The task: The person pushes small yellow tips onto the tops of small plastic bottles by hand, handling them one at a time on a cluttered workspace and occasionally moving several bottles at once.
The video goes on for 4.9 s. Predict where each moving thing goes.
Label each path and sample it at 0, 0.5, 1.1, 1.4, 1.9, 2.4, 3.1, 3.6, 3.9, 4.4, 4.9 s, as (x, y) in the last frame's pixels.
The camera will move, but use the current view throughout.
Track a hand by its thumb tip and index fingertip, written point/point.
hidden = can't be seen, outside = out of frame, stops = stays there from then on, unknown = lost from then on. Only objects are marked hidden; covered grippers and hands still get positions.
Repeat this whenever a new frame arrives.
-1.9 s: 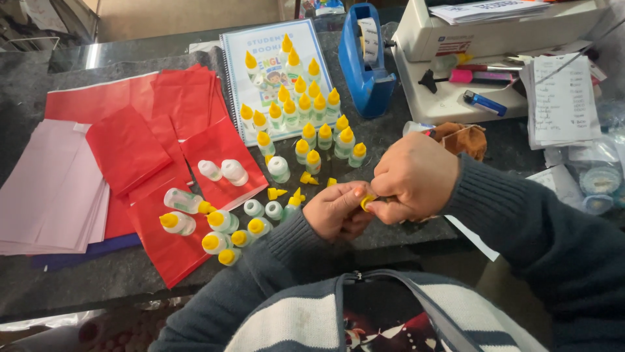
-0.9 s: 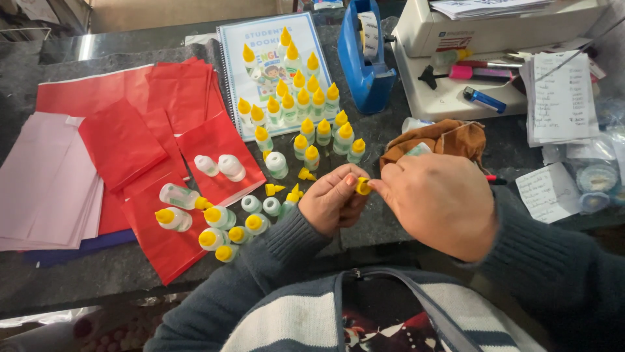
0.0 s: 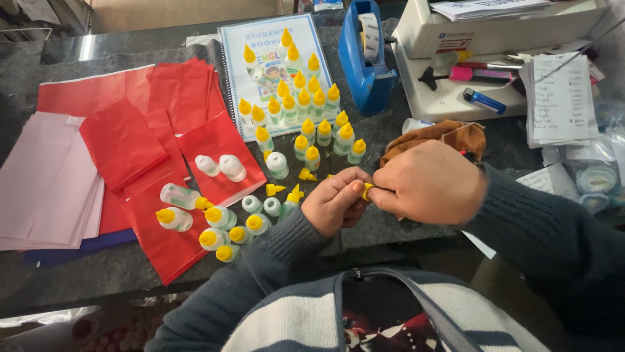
yellow nozzle cap: (367, 192) (371, 192) (374, 191) (374, 186) stops
thin red-handled pick tool: (422, 169) hidden hidden hidden (407, 183) (416, 181) (430, 188) (435, 202) hidden hidden hidden
left hand: (359, 182)/(369, 192) (368, 189)/(375, 192) (370, 194)/(377, 188) (365, 193)/(373, 182) (365, 193)/(367, 173) (364, 190)/(363, 170) (365, 189)/(367, 171) (365, 189)/(367, 170) (361, 187)/(363, 170) (362, 189)/(365, 173) (364, 189)/(367, 176)
right hand: (373, 198)/(391, 193) (379, 197)/(394, 197) (385, 197)/(409, 202) (386, 188)/(415, 196) (396, 187)/(391, 184) (415, 203)/(415, 181) (429, 196)/(399, 172) (417, 206)/(410, 194) (395, 189)/(401, 183) (402, 208)/(386, 190) (393, 190)/(399, 188)

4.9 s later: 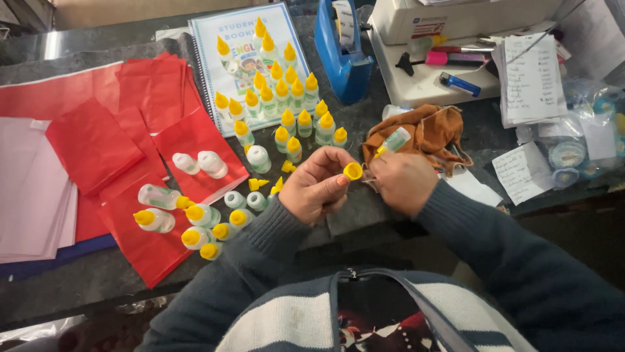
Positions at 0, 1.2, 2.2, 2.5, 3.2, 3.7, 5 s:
yellow nozzle cap: (353, 171) (358, 176) (361, 180) (360, 181) (357, 179) (359, 180) (361, 184)
thin red-handled pick tool: hidden (415, 185) (432, 179) (451, 191) (433, 196) (428, 196) (421, 184)
left hand: (344, 178)/(347, 165) (348, 183)/(353, 167) (350, 183)/(358, 170) (349, 185)/(358, 170) (346, 184)/(358, 169) (349, 184)/(363, 171) (355, 187)/(371, 174)
right hand: (375, 178)/(380, 176) (394, 183)/(407, 181) (414, 188)/(421, 162) (383, 205)/(386, 176) (388, 197)/(376, 168) (381, 198)/(369, 172) (368, 194)/(377, 186)

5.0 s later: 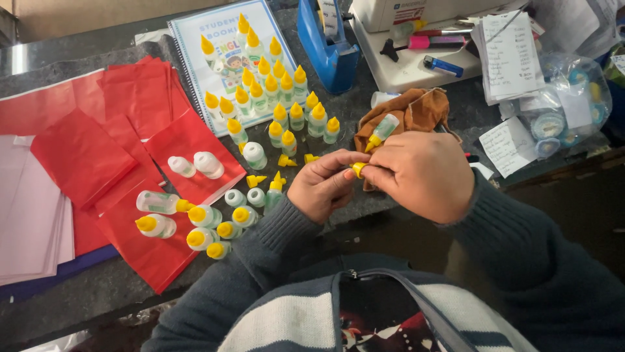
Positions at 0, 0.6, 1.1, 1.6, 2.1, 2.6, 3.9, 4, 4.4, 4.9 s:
yellow nozzle cap: (359, 169) (362, 171) (362, 172) (360, 168) (363, 171) (365, 175) (351, 158) stops
thin red-handled pick tool: (418, 162) (409, 168) (406, 169) (427, 168) (428, 162) (421, 156) hidden hidden (392, 152) (401, 150)
left hand: (354, 172)/(367, 159) (356, 174)/(369, 162) (353, 173)/(367, 161) (351, 170)/(364, 157) (356, 174)/(370, 162) (359, 175)/(371, 166) (347, 162)/(354, 150) (345, 161)/(353, 149) (339, 157)/(350, 149) (334, 155)/(347, 147)
right hand: (368, 177)/(375, 168) (369, 174)/(381, 172) (371, 175)/(383, 173) (372, 173)/(377, 168) (374, 182)/(378, 176) (371, 183)/(382, 176) (361, 163)/(381, 161) (362, 161)/(384, 164) (364, 158)/(370, 163) (378, 167)/(356, 144)

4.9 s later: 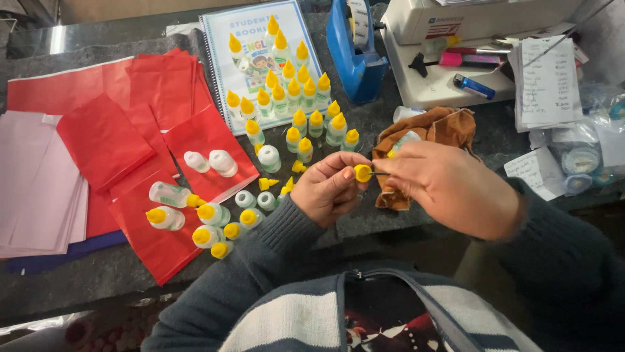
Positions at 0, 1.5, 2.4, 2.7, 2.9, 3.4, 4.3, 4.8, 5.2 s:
yellow nozzle cap: (362, 173) (364, 178) (363, 181) (364, 181) (364, 182) (368, 187) (374, 197) stops
thin red-handled pick tool: (420, 176) (441, 177) (440, 179) (437, 179) (436, 177) (435, 173) (430, 176) (424, 173) (420, 168)
left hand: (349, 170)/(363, 163) (352, 172)/(366, 170) (350, 173)/(365, 172) (352, 174)/(367, 174) (354, 175)/(367, 175) (361, 180)/(370, 181) (370, 191)/(376, 193) (372, 192)/(376, 191) (368, 191)/(372, 189)
right hand: (393, 190)/(373, 164) (390, 196)/(383, 185) (387, 195)/(379, 184) (388, 200)/(379, 187) (386, 199)/(382, 189) (379, 200)/(382, 192) (380, 205)/(392, 196) (381, 205)/(395, 195) (375, 198)/(385, 191)

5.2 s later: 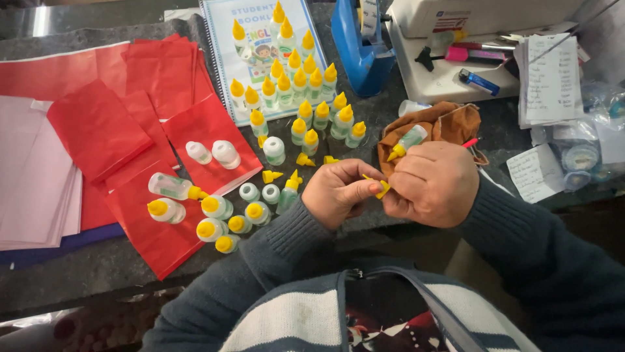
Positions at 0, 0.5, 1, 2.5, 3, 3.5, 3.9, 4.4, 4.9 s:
yellow nozzle cap: (382, 188) (383, 179) (378, 177) (383, 182) (390, 195) (394, 191) (388, 182) (374, 168) (380, 158)
left hand: (378, 185)/(381, 183) (376, 184)/(388, 175) (367, 178)/(380, 172) (379, 193)/(383, 179) (380, 204)/(384, 185) (377, 197)/(381, 187) (368, 181)/(378, 177) (352, 164)/(362, 165) (361, 163)/(363, 163)
right hand: (388, 191)/(399, 184) (393, 183)/(407, 179) (390, 193)/(403, 190) (402, 194)/(402, 183) (403, 200)/(402, 188) (401, 193)/(403, 192) (405, 188)/(416, 197) (402, 180)/(389, 190) (398, 176)/(390, 141)

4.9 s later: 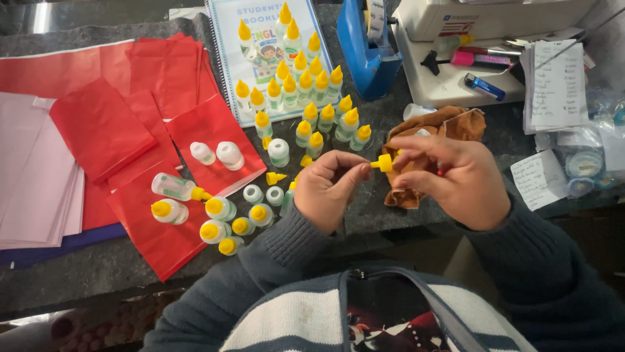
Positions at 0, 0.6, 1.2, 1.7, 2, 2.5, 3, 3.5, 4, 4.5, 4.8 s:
yellow nozzle cap: (384, 163) (384, 177) (380, 176) (370, 175) (370, 172) (352, 165) (353, 170) (356, 171) (356, 174) stops
thin red-handled pick tool: (440, 173) (423, 185) (441, 182) (435, 171) (433, 169) (431, 164) (432, 174) (433, 186) (434, 194) (432, 192) (434, 179)
left hand: (365, 168)/(367, 167) (383, 193)/(387, 167) (380, 192)/(378, 178) (380, 188)/(376, 165) (377, 185)/(374, 166) (338, 149)/(350, 161) (338, 151)/(344, 163) (343, 155)/(348, 164) (345, 157)/(348, 165) stops
right hand: (402, 181)/(394, 146) (396, 187)/(384, 174) (414, 177)/(395, 168) (398, 163)/(404, 168) (405, 158)/(404, 162) (421, 154)/(414, 144) (376, 188)/(376, 164) (370, 185)/(383, 182) (374, 185)/(384, 187) (371, 184)/(383, 187) (370, 190)/(386, 190)

